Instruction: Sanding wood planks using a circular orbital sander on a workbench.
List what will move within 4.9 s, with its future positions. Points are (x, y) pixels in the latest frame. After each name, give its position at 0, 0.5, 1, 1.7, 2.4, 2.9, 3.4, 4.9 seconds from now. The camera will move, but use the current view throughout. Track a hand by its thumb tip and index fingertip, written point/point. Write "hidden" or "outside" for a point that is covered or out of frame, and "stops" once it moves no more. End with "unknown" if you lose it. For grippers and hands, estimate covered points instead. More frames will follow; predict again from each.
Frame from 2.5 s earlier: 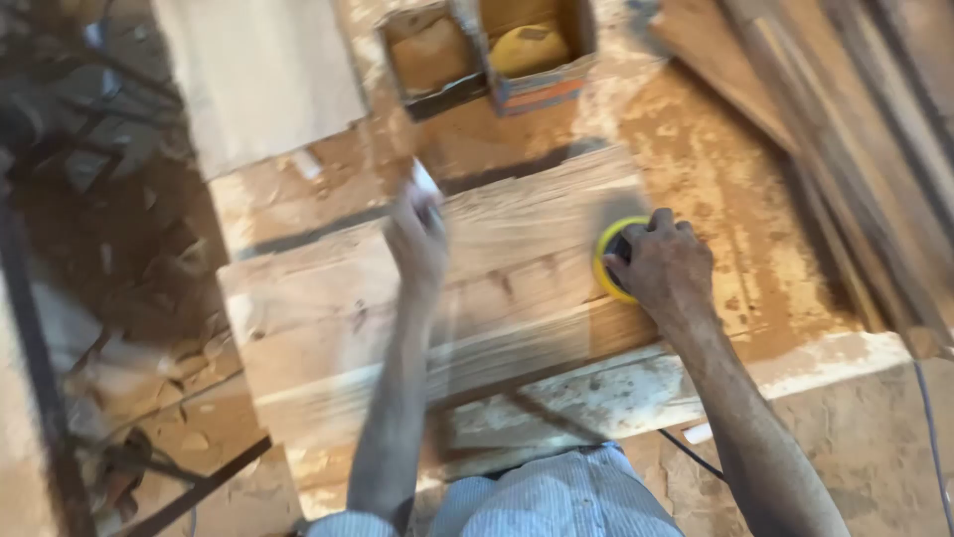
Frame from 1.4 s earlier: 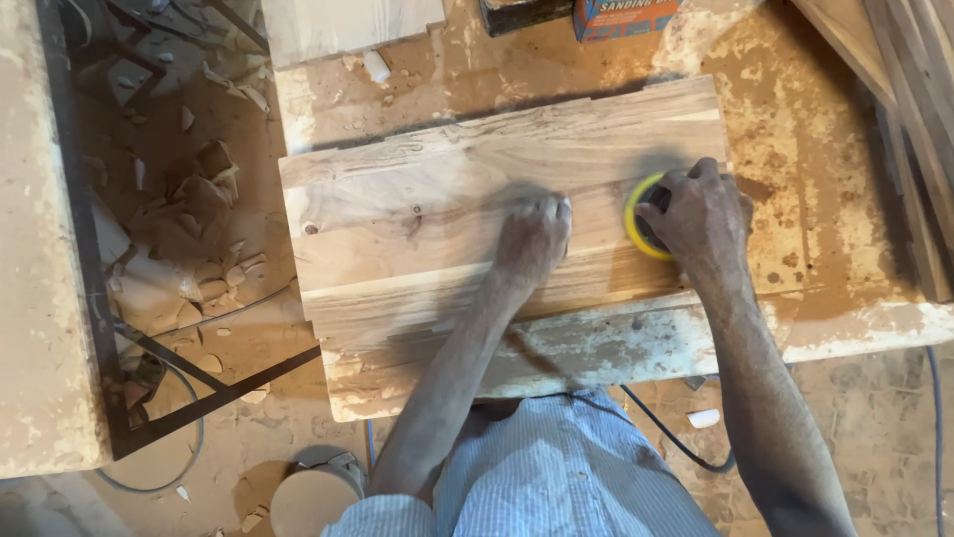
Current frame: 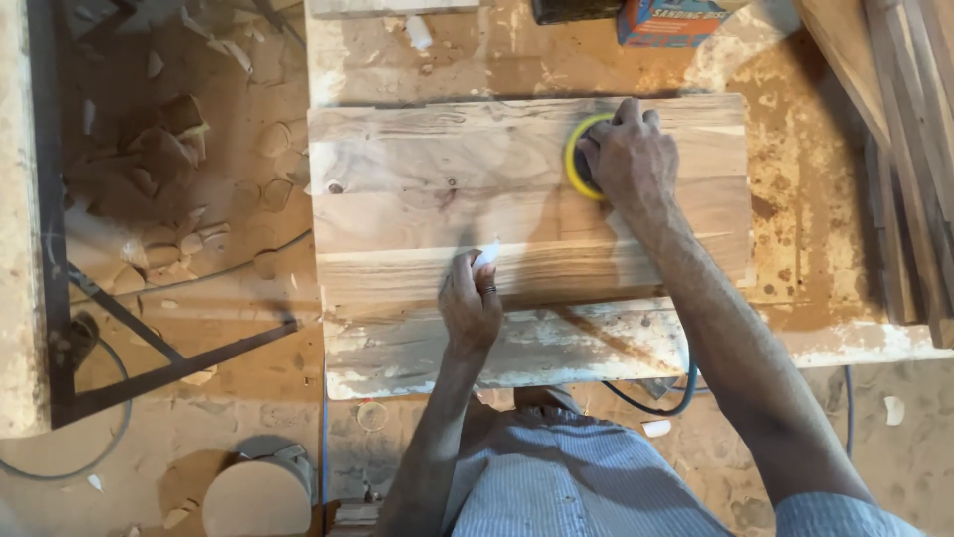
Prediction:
yellow and black orbital sander: (599, 157) (591, 162) (563, 263) (495, 326) (587, 233) (603, 233) (603, 233) (469, 154)
small white glue bottle: (486, 258) (476, 268) (484, 309) (469, 239) (452, 164) (449, 172) (447, 163) (420, 207)
left hand: (488, 261)/(481, 257) (484, 272)/(479, 260) (486, 318)/(488, 297) (493, 371)/(492, 352) (458, 172)/(445, 166) (451, 179)/(448, 169) (446, 170)/(437, 160) (436, 215)/(418, 197)
right hand: (582, 146)/(596, 139) (575, 147)/(591, 140) (551, 260)/(561, 249) (496, 310)/(497, 293) (574, 220)/(587, 212) (589, 218)/(605, 210) (588, 220)/(605, 210) (450, 133)/(468, 129)

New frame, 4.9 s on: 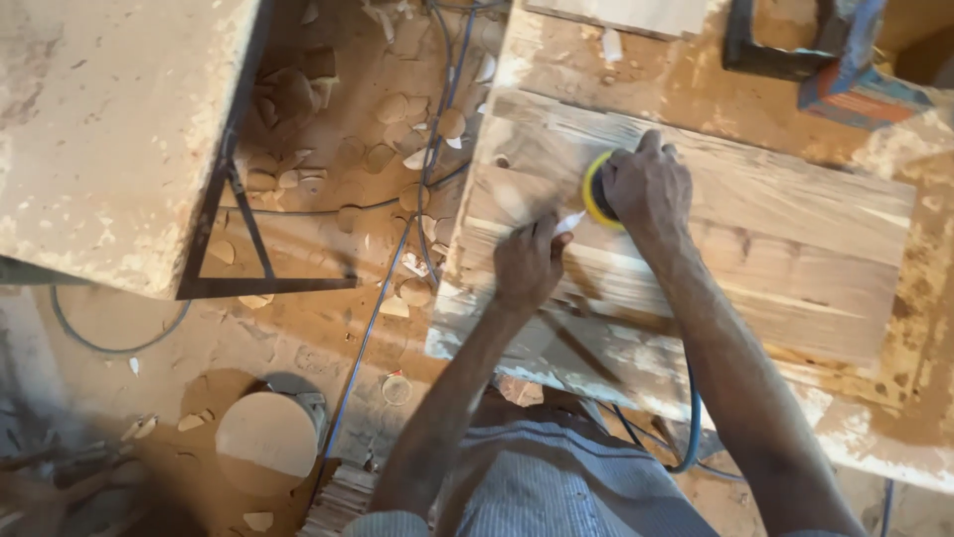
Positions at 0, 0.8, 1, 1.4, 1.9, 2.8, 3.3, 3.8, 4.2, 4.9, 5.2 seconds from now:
yellow and black orbital sander: (614, 189) (671, 238) (704, 263) (730, 341) (817, 525) (830, 399) (855, 272) (849, 218) (751, 182) (575, 126) (508, 114)
small white glue bottle: (566, 225) (741, 29) (782, 17) stops
wide knotted wooden panel: (680, 228) (680, 228) (680, 228) (681, 231) (797, 321) (673, 273) (669, 251) (653, 252) (677, 236) (680, 232) (684, 231)
left hand: (569, 235)/(557, 214) (733, 49)/(723, 39) (740, 42)/(719, 10) (710, 159)/(680, 131) (772, 325)/(784, 318) (516, 220)/(457, 190) (525, 169)/(457, 152) (523, 170)/(458, 159) (529, 165)/(464, 155) (501, 153)/(470, 152) (477, 142)/(477, 158)
right hand: (605, 166)/(620, 167) (659, 223)/(669, 227) (688, 246)/(696, 252) (710, 335)/(732, 318) (801, 521)/(867, 535) (830, 387)/(844, 384) (861, 248)/(866, 245) (853, 188)/(858, 186) (730, 167)/(757, 153) (546, 120)/(574, 102) (488, 104)/(507, 95)

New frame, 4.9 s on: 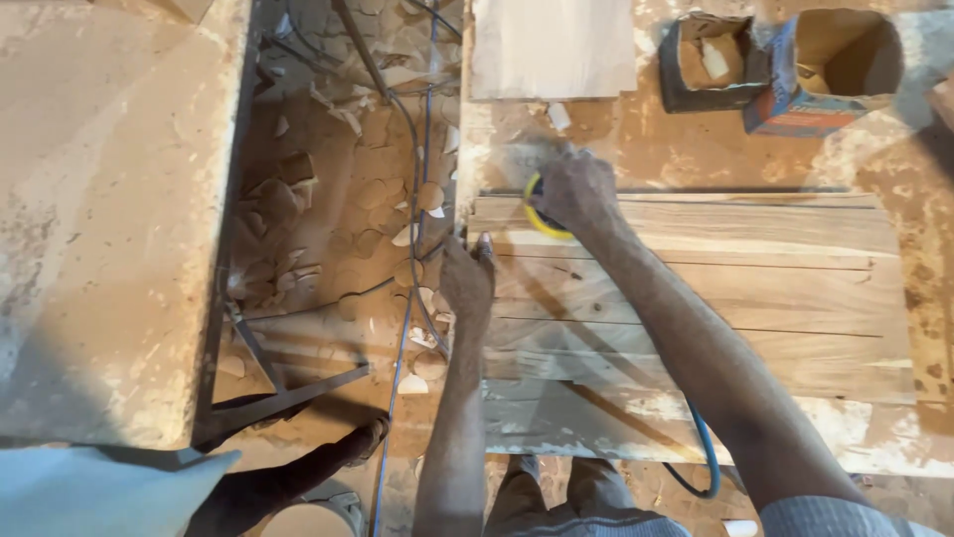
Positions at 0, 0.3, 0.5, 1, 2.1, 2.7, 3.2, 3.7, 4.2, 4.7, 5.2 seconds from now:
yellow and black orbital sander: (556, 204) (490, 205) (488, 222) (689, 230) (709, 224) (553, 214) (513, 224) (582, 257) (866, 276) (900, 264) (828, 253)
wide knotted wooden panel: (686, 295) (693, 297) (686, 292) (682, 297) (683, 291) (684, 285) (692, 289) (685, 290) (663, 295) (654, 287) (660, 288)
left hand: (490, 239)/(460, 243) (465, 236)/(468, 248) (451, 237)/(453, 243) (518, 246)/(463, 234) (470, 251)/(461, 260) (486, 289)/(473, 299) (488, 290)/(478, 286) (503, 297)/(481, 323) (505, 304)/(478, 318) (497, 299)/(472, 322) (504, 290)/(478, 312)
right hand: (528, 205)/(550, 182) (468, 200)/(484, 188) (472, 212)/(480, 198) (660, 221)/(689, 206) (686, 213)/(713, 194) (532, 219)/(554, 188) (500, 209)/(517, 199) (564, 236)/(572, 227) (840, 258)/(878, 245) (875, 252)/(913, 241) (805, 242)/(839, 226)

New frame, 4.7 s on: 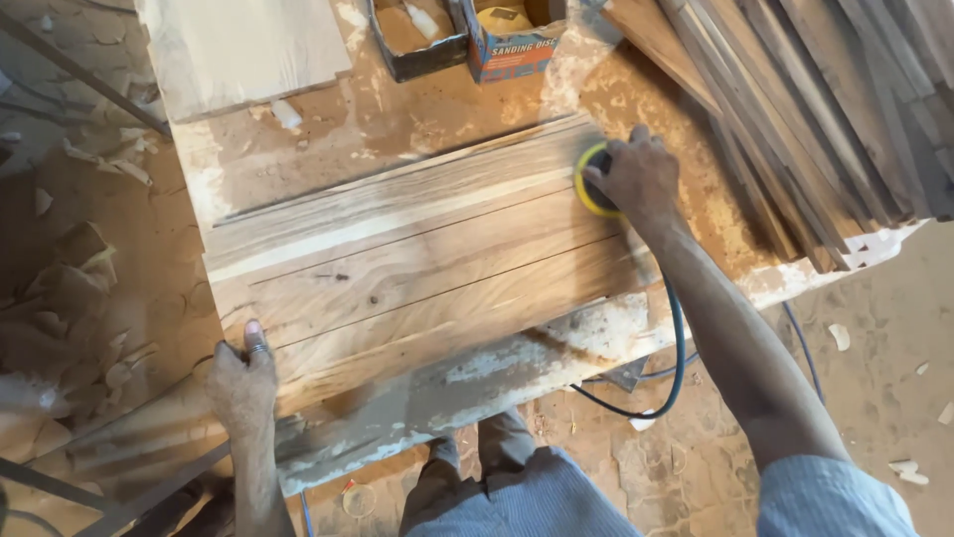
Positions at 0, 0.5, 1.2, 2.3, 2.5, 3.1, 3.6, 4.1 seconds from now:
yellow and black orbital sander: (608, 179) (547, 187) (464, 245) (329, 288) (312, 250) (265, 262) (249, 293) (225, 313)
wide knotted wooden panel: (423, 263) (421, 261) (442, 253) (442, 246) (441, 248) (446, 244) (445, 241) (395, 281)
left hand: (257, 326)/(246, 358) (259, 316)/(245, 346) (259, 313)/(249, 340) (254, 319)/(249, 337) (253, 320)/(246, 337) (238, 322)/(257, 331) (225, 337)/(253, 346) outside
right hand: (586, 174)/(612, 155) (525, 182)/(548, 159) (440, 246)/(460, 220) (306, 304)/(331, 270) (283, 262)/(307, 230) (239, 275)/(263, 240) (226, 309)/(253, 267) (195, 324)/(214, 291)

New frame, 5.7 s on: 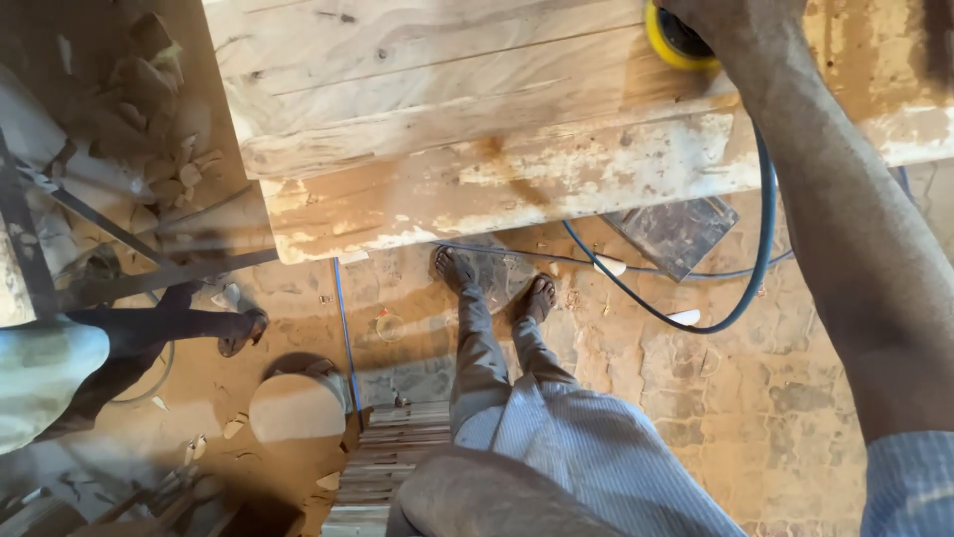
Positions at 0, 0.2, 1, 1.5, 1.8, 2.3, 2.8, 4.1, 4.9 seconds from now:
yellow and black orbital sander: hidden hidden (703, 24) (549, 41) (436, 66) (318, 109) (513, 72) (652, 58) (453, 91)
wide knotted wooden panel: (470, 63) (470, 63) (470, 63) (470, 63) (470, 63) (470, 63) (470, 63) (470, 63) outside
left hand: (675, 470)/(679, 456) (650, 422)/(654, 412) (413, 259)/(455, 237) (429, 249)/(464, 223) (410, 241)/(430, 226) (385, 273)/(416, 249) (338, 278)/(380, 248) (352, 146)/(280, 148) (331, 158)/(322, 142)

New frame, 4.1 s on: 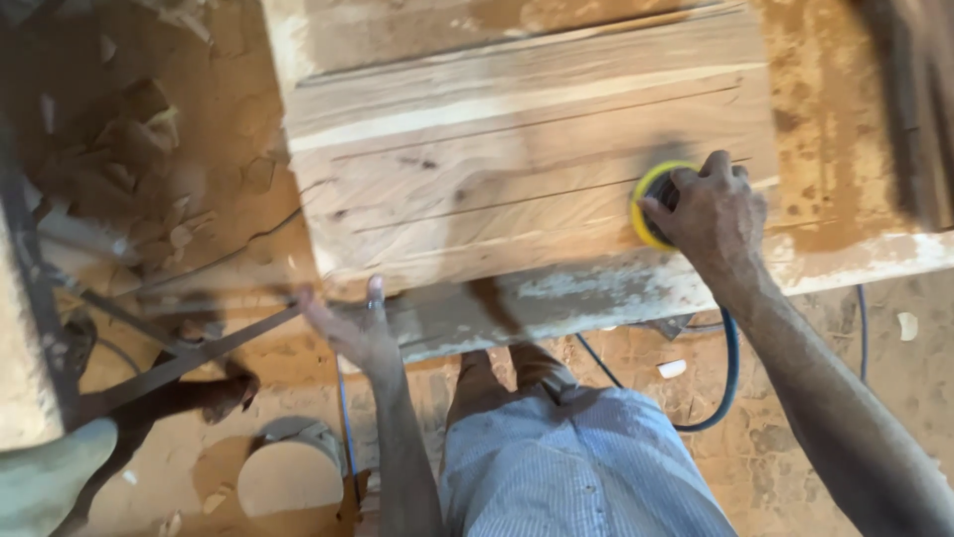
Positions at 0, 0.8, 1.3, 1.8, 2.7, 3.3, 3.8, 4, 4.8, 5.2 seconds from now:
yellow and black orbital sander: (671, 206) (485, 240) (420, 253) (356, 266) (602, 218) (742, 191) (547, 215) (439, 229) (551, 120) (778, 120)
wide knotted wooden panel: (537, 152) (573, 144) (558, 190) stops
left hand: (379, 282)/(306, 286) (353, 286)/(344, 268) (372, 249)/(380, 199) (257, 222)/(343, 226) (708, 220)/(711, 219) (857, 139)/(859, 121) (616, 120)/(614, 117) (411, 181)/(414, 176) (527, 179)/(487, 128) (674, 219)/(653, 156)
right hand: (641, 207)/(675, 184) (453, 257)/(484, 219) (338, 262)/(357, 236) (316, 281)/(322, 256) (610, 252)/(619, 237) (726, 200)/(785, 131) (562, 188)/(569, 172) (389, 244)/(393, 231) (530, 104)/(553, 93) (757, 106)/(786, 93)

